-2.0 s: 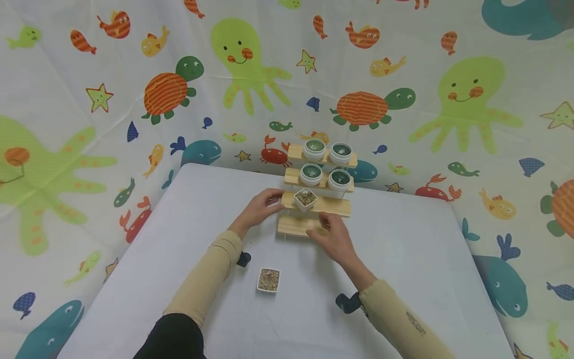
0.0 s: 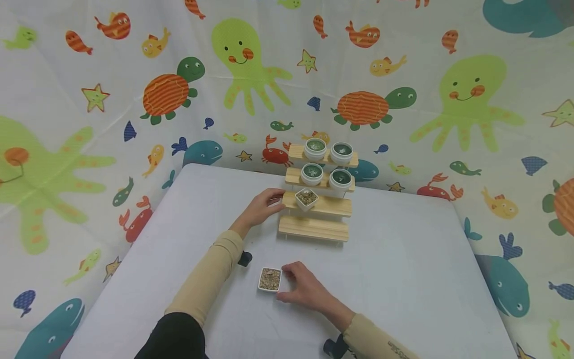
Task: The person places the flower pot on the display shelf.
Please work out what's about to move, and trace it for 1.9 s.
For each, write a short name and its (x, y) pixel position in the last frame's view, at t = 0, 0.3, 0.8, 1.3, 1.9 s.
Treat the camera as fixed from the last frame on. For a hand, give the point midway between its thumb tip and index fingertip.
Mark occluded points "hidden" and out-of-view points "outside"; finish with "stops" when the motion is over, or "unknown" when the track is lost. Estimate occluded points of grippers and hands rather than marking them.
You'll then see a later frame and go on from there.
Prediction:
square white flower pot with pebbles: (270, 279) (270, 279) (270, 279) (284, 264) (303, 239)
right hand: (273, 284) (271, 286) (272, 285) (286, 268) (304, 244)

